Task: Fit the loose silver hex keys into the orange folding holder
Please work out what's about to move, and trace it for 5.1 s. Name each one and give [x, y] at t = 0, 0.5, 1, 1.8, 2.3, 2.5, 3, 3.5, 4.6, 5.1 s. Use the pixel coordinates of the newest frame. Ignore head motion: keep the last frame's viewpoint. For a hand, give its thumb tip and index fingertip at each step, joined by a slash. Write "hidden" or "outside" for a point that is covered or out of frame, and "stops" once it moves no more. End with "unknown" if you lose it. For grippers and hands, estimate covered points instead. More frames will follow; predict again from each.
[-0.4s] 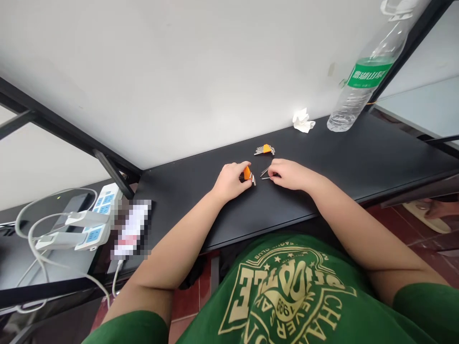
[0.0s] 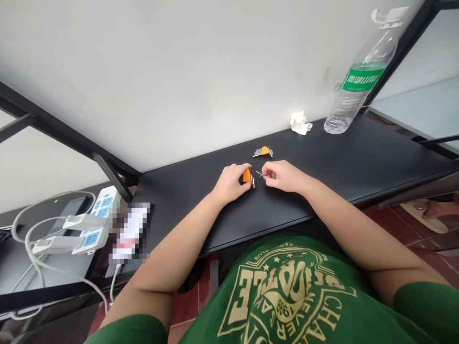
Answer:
silver hex key: hidden hidden hidden hidden [267, 181] [263, 178] [257, 175] stops
right hand: [267, 179]/[267, 179] [260, 180]/[261, 181] [252, 172]/[261, 174] [271, 173]/[266, 173] [274, 185]/[276, 187] [271, 182]/[272, 183] [265, 179]/[264, 180] [266, 177]/[265, 180] [265, 175]/[260, 178] [265, 175]/[261, 178]

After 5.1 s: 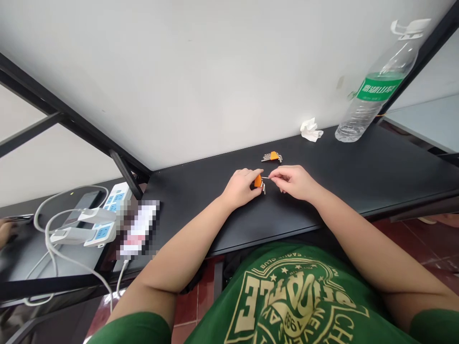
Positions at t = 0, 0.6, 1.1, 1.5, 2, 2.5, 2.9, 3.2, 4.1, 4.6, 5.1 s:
right hand: [274, 180]/[271, 182] [273, 183]/[269, 183] [272, 181]/[268, 183] [272, 181]/[267, 183] [273, 181]/[269, 182] [273, 180]/[268, 182] [268, 181]/[269, 184] [265, 177]/[269, 178] [279, 176]/[274, 177] [278, 187]/[279, 187] [276, 187]/[273, 186]

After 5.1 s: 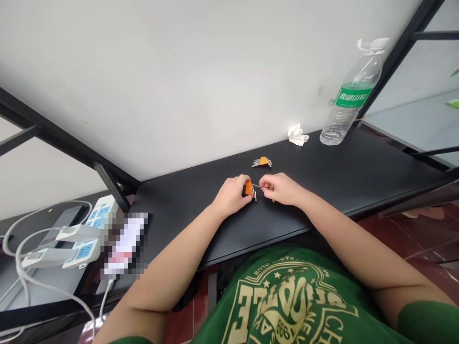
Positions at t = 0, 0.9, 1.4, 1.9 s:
thin silver hex key: hidden hidden [264, 178] [257, 185]
right hand: [266, 192]/[264, 192] [251, 185]/[260, 187] [272, 178]/[270, 181] [268, 192]/[266, 191]

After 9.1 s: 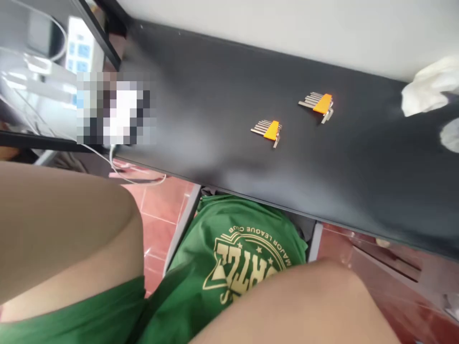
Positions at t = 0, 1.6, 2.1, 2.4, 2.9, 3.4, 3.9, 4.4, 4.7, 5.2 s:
orange hex key holder: [272, 131] [272, 131] [272, 131] [272, 131] [264, 125] [247, 68] stops
orange hex key holder: [323, 104] [309, 115] [306, 102] [295, 110] [291, 111] [273, 116] [264, 118] [251, 109] [256, 117] [261, 124]

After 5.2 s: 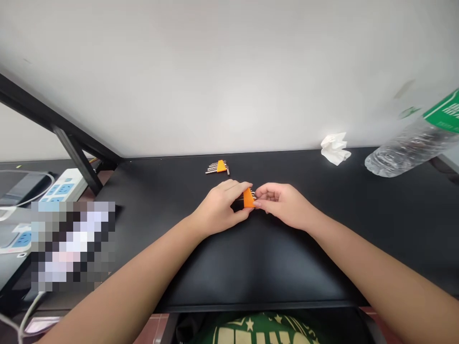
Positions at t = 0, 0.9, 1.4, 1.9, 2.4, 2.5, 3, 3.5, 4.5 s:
orange hex key holder: [248, 199] [243, 195] [252, 201] [255, 211] [240, 196] [241, 197] [242, 197] [242, 197] [238, 193]
bunch of small silver hex keys: hidden hidden [257, 194] [259, 203] [259, 192] [259, 192] [267, 191] [262, 193] [262, 193]
left hand: [249, 205]/[253, 187] [242, 201]/[247, 185] [250, 207]/[258, 188] [254, 216]/[262, 203] [242, 204]/[244, 190] [242, 204]/[244, 190] [243, 205]/[245, 191] [243, 206]/[245, 190] [235, 202]/[243, 187]
right hand: [254, 201]/[255, 202] [270, 199]/[273, 194] [259, 199]/[254, 193] [259, 207]/[268, 218] [266, 187]/[273, 197] [267, 188]/[273, 198] [278, 188]/[291, 198] [271, 204]/[270, 199] [268, 197]/[266, 205]

